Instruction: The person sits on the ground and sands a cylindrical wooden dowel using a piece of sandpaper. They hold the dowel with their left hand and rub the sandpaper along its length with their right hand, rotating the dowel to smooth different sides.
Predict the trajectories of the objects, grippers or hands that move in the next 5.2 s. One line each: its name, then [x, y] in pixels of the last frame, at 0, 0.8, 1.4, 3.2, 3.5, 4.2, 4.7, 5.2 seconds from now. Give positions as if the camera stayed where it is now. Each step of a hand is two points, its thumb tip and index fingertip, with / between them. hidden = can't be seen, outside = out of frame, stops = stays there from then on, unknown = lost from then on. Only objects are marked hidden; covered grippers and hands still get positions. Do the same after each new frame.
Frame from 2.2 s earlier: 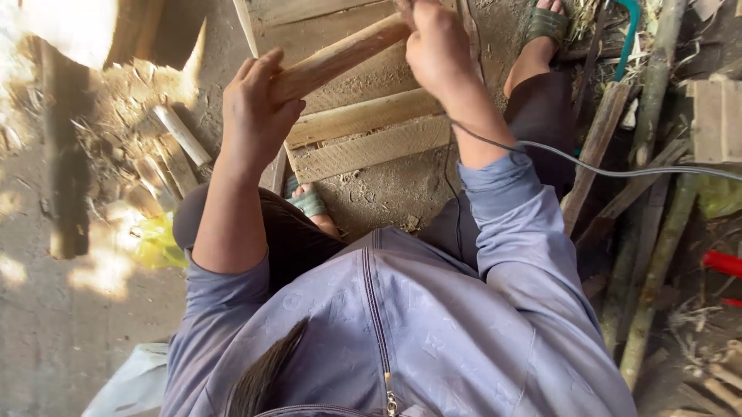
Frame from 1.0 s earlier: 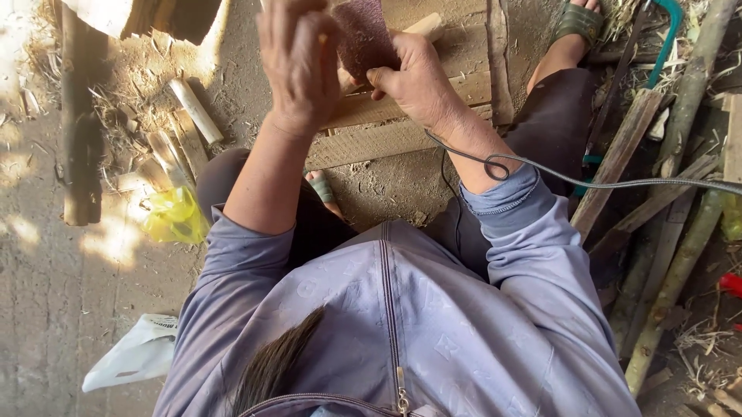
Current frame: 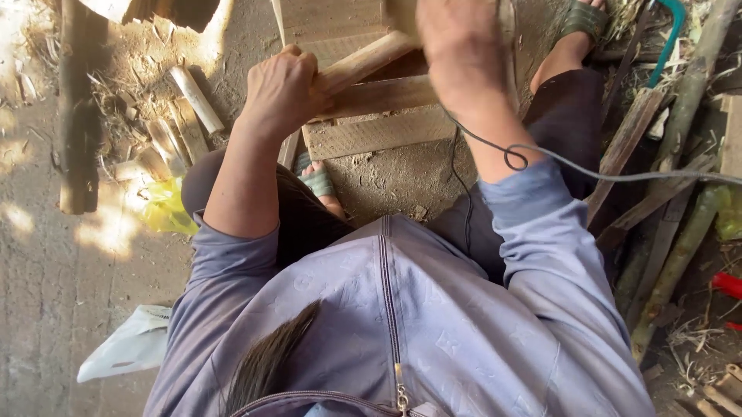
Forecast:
cylindrical wooden dowel: [354, 67] [375, 62] [374, 40] [376, 38] [372, 47] [372, 47] [375, 50] [369, 54]
reddish sandpaper piece: [433, 7] [443, 9] [433, 14] hidden [451, 11] [453, 8] [454, 5] hidden
left hand: [318, 84]/[303, 90] [346, 93]/[331, 50] [354, 61]/[356, 33] [363, 72]/[362, 33] [358, 65]/[362, 32] [364, 56]/[364, 32] [367, 64]/[364, 34] [358, 66]/[363, 34]

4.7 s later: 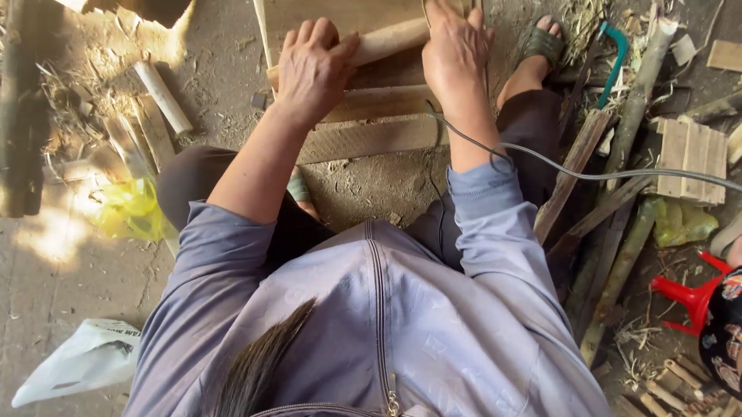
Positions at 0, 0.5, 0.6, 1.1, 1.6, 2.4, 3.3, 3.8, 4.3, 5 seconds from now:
cylindrical wooden dowel: [362, 47] [355, 51] [356, 43] [356, 43] [360, 49] [364, 38] [360, 38] [364, 32] [329, 47] [338, 37]
reddish sandpaper piece: [441, 9] hidden hidden hidden [440, 11] [452, 4] [427, 5] [428, 6] [423, 6] [416, 5]
left hand: [353, 61]/[352, 30] [344, 62]/[350, 30] [349, 61]/[346, 34] [346, 58]/[346, 34] [354, 57]/[343, 47] [344, 62]/[341, 35] [348, 60]/[337, 41] [344, 56]/[332, 42] [291, 65]/[282, 77] [302, 80]/[282, 61]
right hand: [450, 37]/outside [482, 35]/[465, 2] [458, 53]/outside [442, 51]/[435, 6] [440, 43]/[438, 3] [461, 27]/outside [443, 29]/outside [444, 16]/outside unknown

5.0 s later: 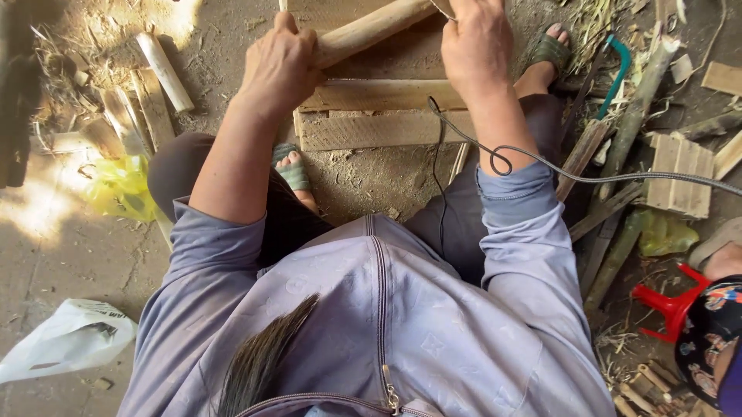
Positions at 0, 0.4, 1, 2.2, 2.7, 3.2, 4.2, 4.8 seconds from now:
cylindrical wooden dowel: [362, 32] [375, 35] [386, 22] [381, 13] [361, 16] [369, 14] [368, 7] [377, 40]
reddish sandpaper piece: [444, 8] outside [368, 42] [349, 35] [383, 23] hidden hidden [424, 15]
left hand: [321, 73]/[303, 52] [332, 62]/[320, 63] [343, 52]/[320, 57] [323, 43]/[308, 53] [322, 55]/[311, 42] [323, 46]/[306, 49] [330, 63]/[305, 40] [344, 59]/[318, 61]
right hand: [463, 25]/outside outside [380, 55]/[366, 32] [384, 50]/[352, 18] [407, 24]/outside unknown

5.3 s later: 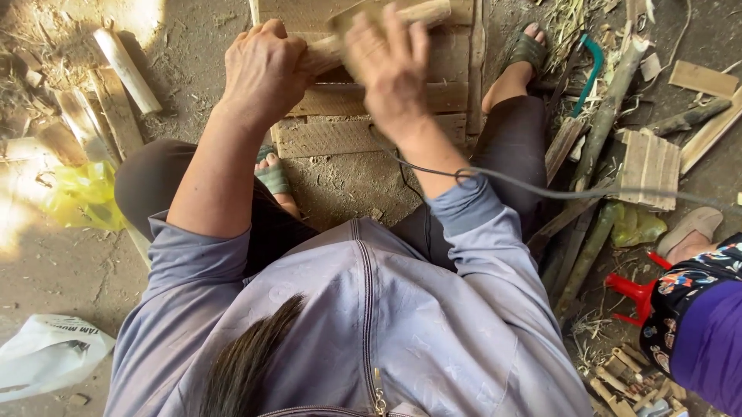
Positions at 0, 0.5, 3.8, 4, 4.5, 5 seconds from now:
cylindrical wooden dowel: [359, 41] [355, 49] hidden hidden hidden [315, 73]
reddish sandpaper piece: [354, 29] [403, 22] hidden hidden [511, 100] [547, 136]
left hand: [312, 63]/[293, 67] [306, 75]/[295, 62] [195, 212]/[138, 188] [187, 226]/[126, 198] [206, 215]/[141, 189] [183, 131]/[136, 105]
right hand: [380, 54]/[356, 26] [400, 40]/[379, 10] [521, 104]/[521, 114] [510, 124]/[509, 100] [508, 114]/[500, 105] [536, 138]/[532, 128]

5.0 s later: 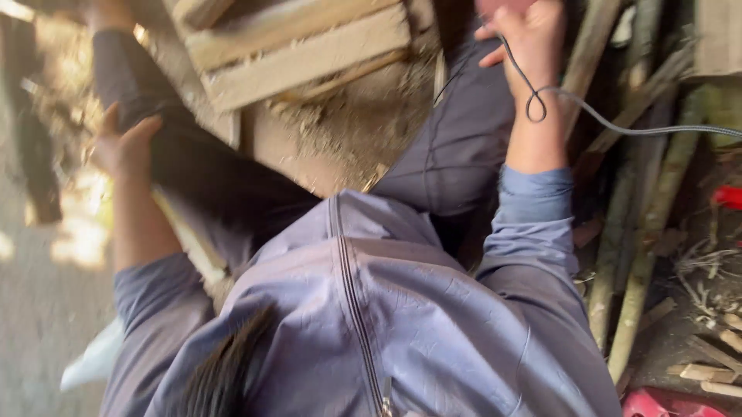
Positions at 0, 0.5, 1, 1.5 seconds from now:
reddish sandpaper piece: [506, 7] [478, 3] outside outside
left hand: [156, 125]/[117, 113] [128, 126]/[131, 121] [179, 176]/[181, 183] [204, 44]/[154, 8]
right hand: [491, 14]/[486, 6] [476, 14]/[468, 23] [486, 5]/[482, 7] [494, 3]/[487, 11]

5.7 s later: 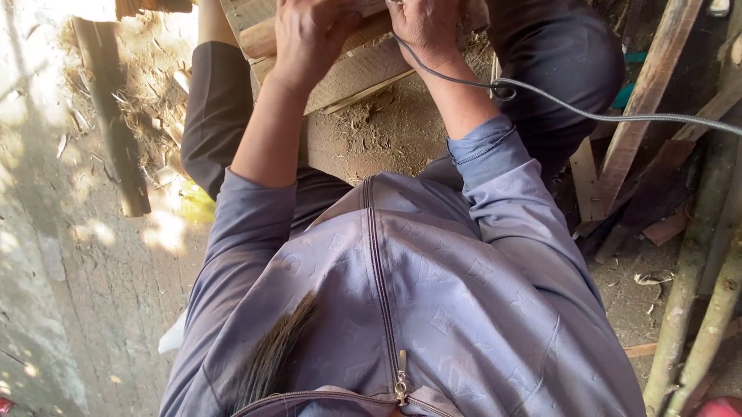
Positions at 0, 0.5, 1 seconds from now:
cylindrical wooden dowel: [336, 14] [304, 36] [257, 67]

